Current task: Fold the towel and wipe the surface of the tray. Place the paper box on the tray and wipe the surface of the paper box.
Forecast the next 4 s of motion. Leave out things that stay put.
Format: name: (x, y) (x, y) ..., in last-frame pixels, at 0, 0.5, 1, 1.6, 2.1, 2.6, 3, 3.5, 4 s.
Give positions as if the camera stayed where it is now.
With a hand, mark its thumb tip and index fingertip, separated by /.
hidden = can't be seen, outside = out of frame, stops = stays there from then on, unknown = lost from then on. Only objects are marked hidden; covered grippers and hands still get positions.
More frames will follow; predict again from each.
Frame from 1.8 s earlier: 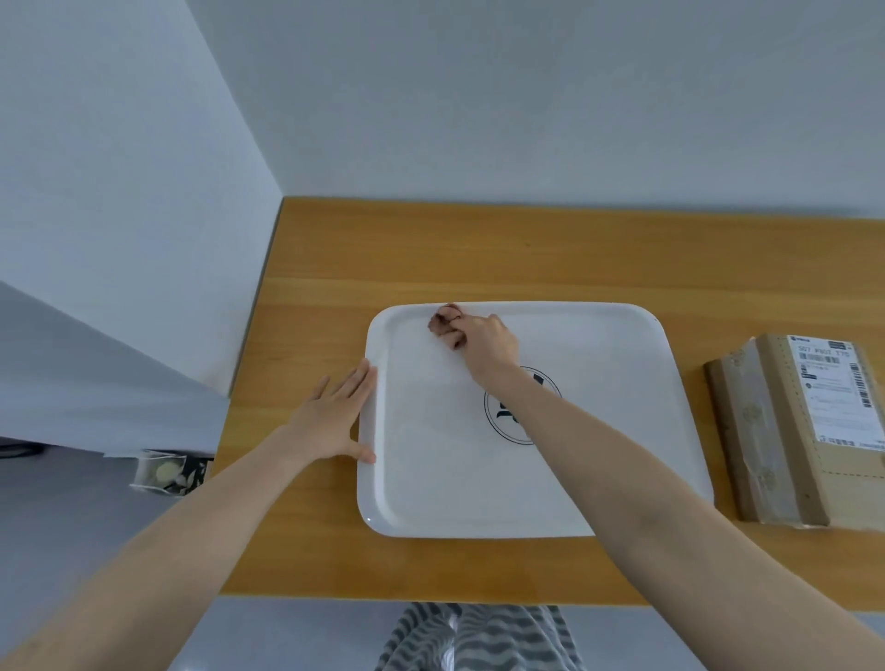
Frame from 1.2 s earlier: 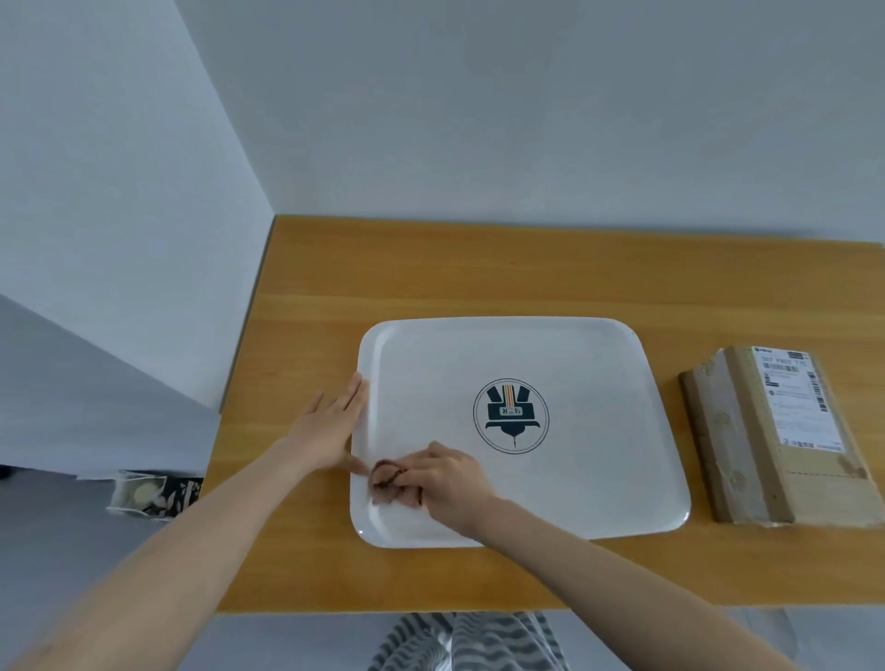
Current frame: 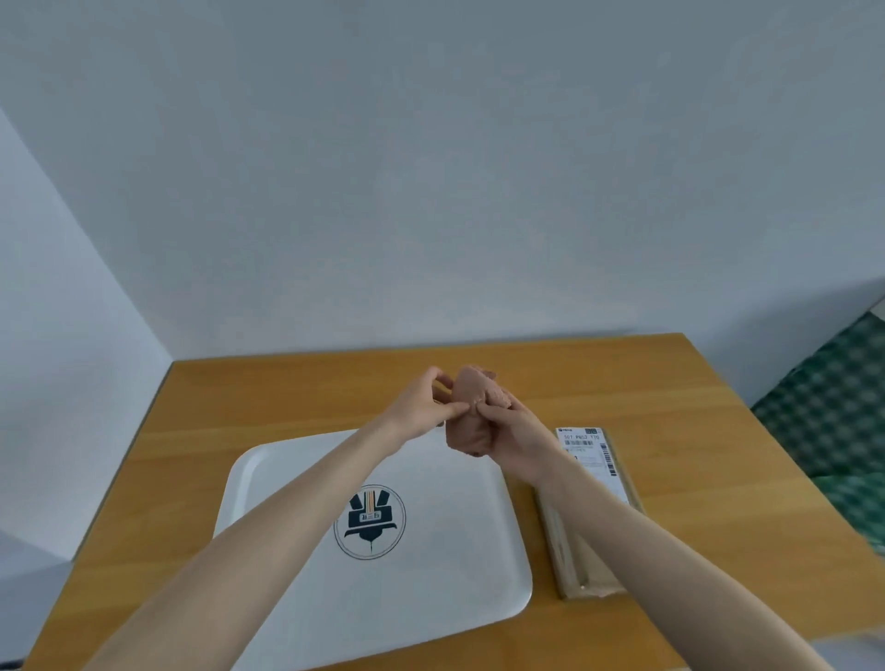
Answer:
small pinkish-brown towel: (472, 411) (700, 461) (699, 525) (695, 537) stops
brown cardboard box with shipping label: (590, 512) (590, 512) (590, 512) (599, 511) (581, 463) (480, 377) (415, 353) (396, 347) (404, 345)
left hand: (466, 405)/(455, 390) (554, 472)/(550, 461) (543, 483)/(539, 467) (559, 495)/(558, 495) (546, 446)/(558, 446) (456, 343)/(465, 356) (378, 318)/(372, 320) (363, 332)/(321, 307) (436, 310)/(348, 279)
right hand: (473, 407)/(469, 390) (655, 453)/(651, 440) (676, 527)/(666, 515) (629, 465)/(600, 485) (614, 430)/(589, 434) (520, 367)/(513, 340) (451, 337)/(445, 321) (431, 351)/(432, 324) (444, 342)/(456, 312)

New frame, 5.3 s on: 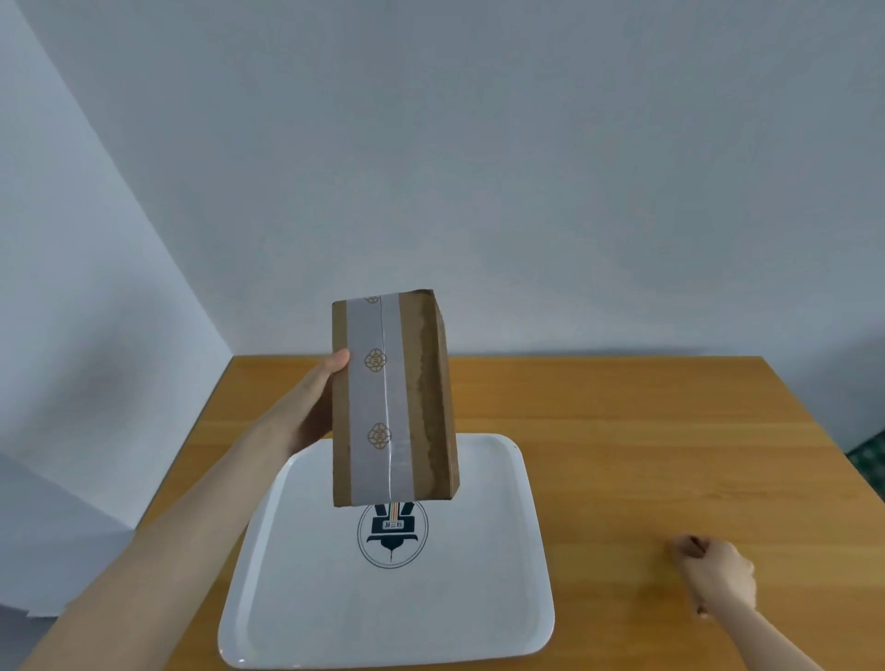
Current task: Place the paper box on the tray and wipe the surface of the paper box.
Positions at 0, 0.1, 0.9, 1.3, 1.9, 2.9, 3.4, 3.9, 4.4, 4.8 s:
small pinkish-brown towel: (690, 560) (670, 525) (415, 439) (402, 492) (303, 437) (295, 509) (261, 540) (274, 479) (263, 518) (269, 544)
brown cardboard box with shipping label: (394, 398) (384, 400) (350, 480) (362, 533) (340, 534) (339, 532) stops
left hand: (358, 349)/(377, 367) (346, 356)/(372, 375) (313, 441)/(336, 445) (328, 507)/(346, 507) (293, 458)/(328, 440) (294, 446)/(357, 446) (290, 453)/(356, 449) (312, 445)/(342, 466) (309, 436)/(348, 457) (301, 446)/(355, 452)
right hand: (696, 552)/(691, 564) (670, 512)/(669, 515) (431, 434)/(432, 419) (414, 483)/(418, 465) (350, 444)/(325, 440) (341, 553)/(307, 541) (304, 548)/(295, 548) (328, 501)/(312, 505) (296, 503)/(298, 496) (316, 557)/(296, 562)

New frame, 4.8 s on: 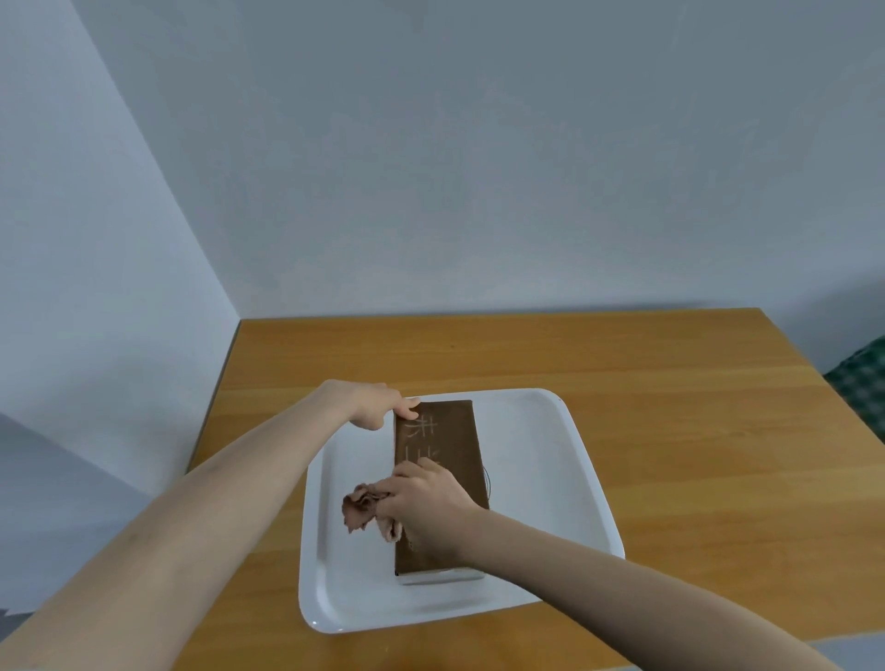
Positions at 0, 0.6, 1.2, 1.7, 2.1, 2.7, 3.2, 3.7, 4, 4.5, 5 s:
small pinkish-brown towel: (368, 509) (398, 572) (502, 415) (491, 430) (497, 458) (493, 484) (486, 446) (435, 459) (433, 481) (420, 381) (407, 395)
left hand: (367, 408)/(418, 412) (361, 416)/(421, 413) (405, 463)/(396, 399) (406, 462)/(395, 399) (408, 462)/(401, 398) (409, 460)/(401, 395) (407, 460)/(401, 396) (408, 462)/(401, 396) (409, 462)/(402, 398) (408, 464)/(390, 399) (407, 463)/(395, 420)
right hand: (409, 517)/(389, 525) (430, 576)/(415, 592) (515, 419)/(493, 408) (506, 434)/(486, 415) (510, 455)/(487, 455) (509, 509)/(476, 498) (523, 469)/(496, 480) (472, 472)/(442, 472) (472, 494)/(437, 497) (454, 398)/(419, 404) (432, 396)/(415, 408)

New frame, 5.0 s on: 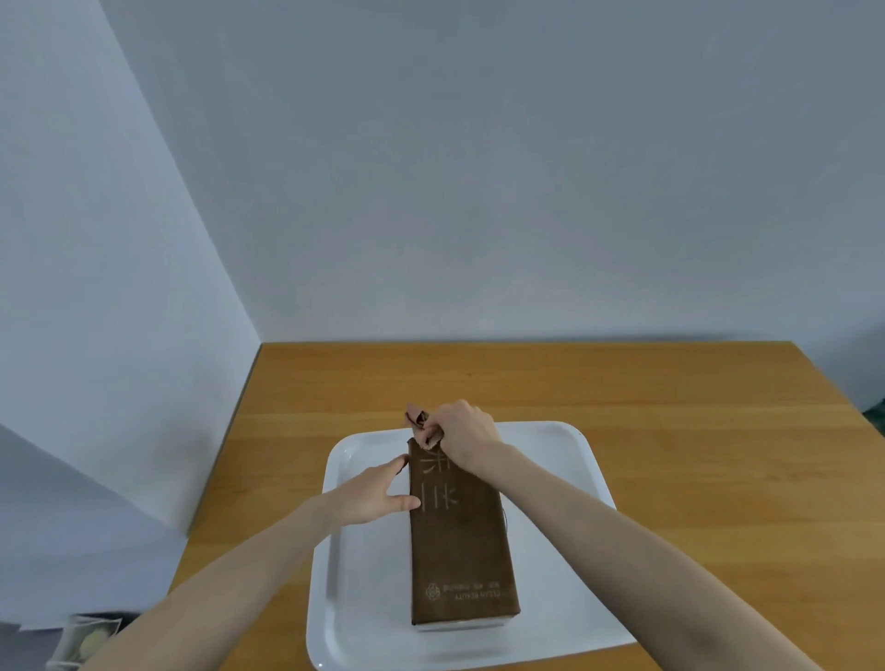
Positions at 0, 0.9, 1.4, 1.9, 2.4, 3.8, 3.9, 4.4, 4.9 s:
small pinkish-brown towel: (423, 427) (481, 440) (596, 526) (543, 523) (490, 562) (500, 473) (494, 475) (582, 492) (579, 504)
brown cardboard box with shipping label: (460, 531) (461, 532) (453, 519) (451, 519) (454, 517) (434, 548) (433, 545) (419, 546) (417, 581)
left hand: (421, 499)/(410, 452) (425, 499)/(425, 436) (387, 514)/(390, 457) (423, 552)/(505, 484) (433, 557)/(497, 471) (480, 514)/(443, 501) (477, 510)/(442, 500) (456, 499)/(411, 500) (445, 523)/(423, 500)
right hand: (448, 430)/(431, 441) (522, 461)/(483, 457) (625, 538)/(595, 517) (565, 554)/(529, 550) (503, 607)/(481, 587) (536, 502)/(498, 486) (526, 505)/(491, 486) (598, 502)/(583, 476) (586, 517)/(578, 484)

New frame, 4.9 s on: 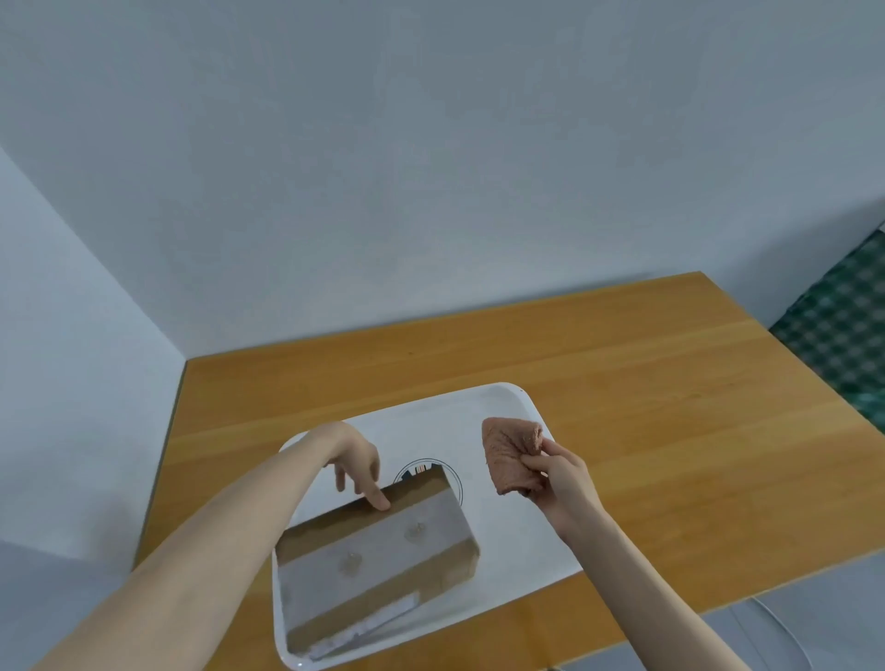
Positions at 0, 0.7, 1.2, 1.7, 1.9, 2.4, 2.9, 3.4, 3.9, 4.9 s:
small pinkish-brown towel: (512, 454) (455, 452) (301, 435) (282, 443) (299, 430) (332, 420) (492, 461) (497, 507) (464, 515) (464, 515)
brown cardboard box with shipping label: (376, 560) (360, 512) (355, 483) (352, 483) (351, 481) (351, 481) (359, 489) (369, 489) (368, 492) (342, 477)
left hand: (394, 500)/(374, 483) (345, 436)/(344, 458) (343, 515)/(324, 427) (344, 512)/(324, 425) (344, 508)/(326, 424) (343, 511)/(325, 426) (295, 539)/(344, 424) (286, 454)/(333, 394) (346, 482)/(336, 471) (365, 481)/(268, 420)
right hand: (523, 465)/(512, 436) (491, 455)/(478, 428) (392, 422)/(379, 439) (388, 441)/(374, 443) (394, 428)/(383, 431) (429, 405)/(412, 413) (534, 462)/(528, 443) (534, 502)/(518, 483) (448, 449)/(436, 434) (487, 484)/(493, 440)

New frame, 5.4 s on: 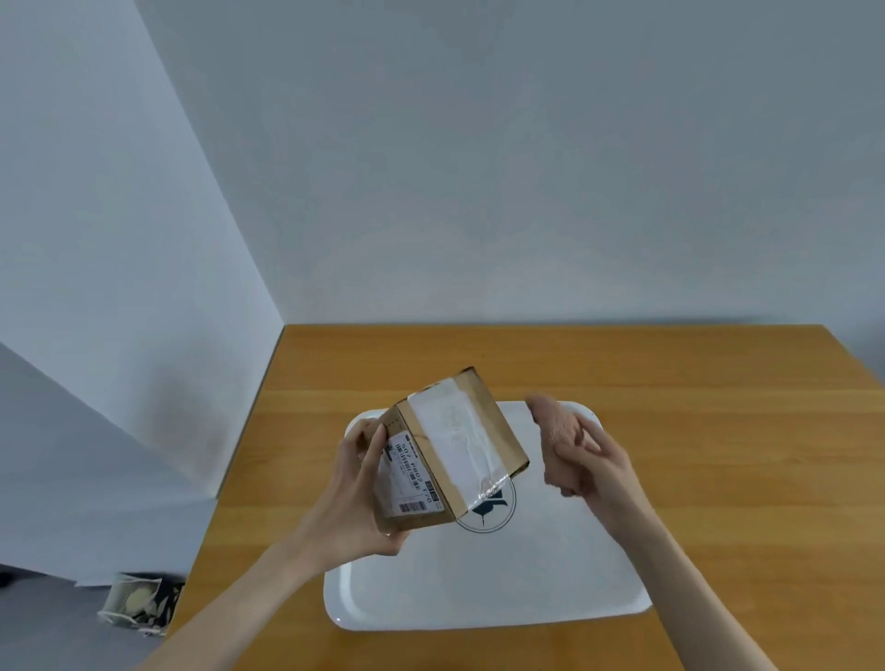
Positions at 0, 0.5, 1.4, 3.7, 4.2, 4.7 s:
small pinkish-brown towel: (557, 441) (517, 393) (533, 437) (498, 473) (533, 427) (546, 420)
brown cardboard box with shipping label: (442, 450) (447, 461) (408, 417) hidden hidden (431, 427)
left hand: (412, 526)/(384, 409) (406, 531)/(398, 419) (373, 425)/(373, 395) unknown
right hand: (553, 451)/(553, 417) (506, 396)/(502, 348) (513, 386)/(504, 338) (503, 425)/(475, 382) (519, 399)/(503, 353) (522, 391)/(516, 359)

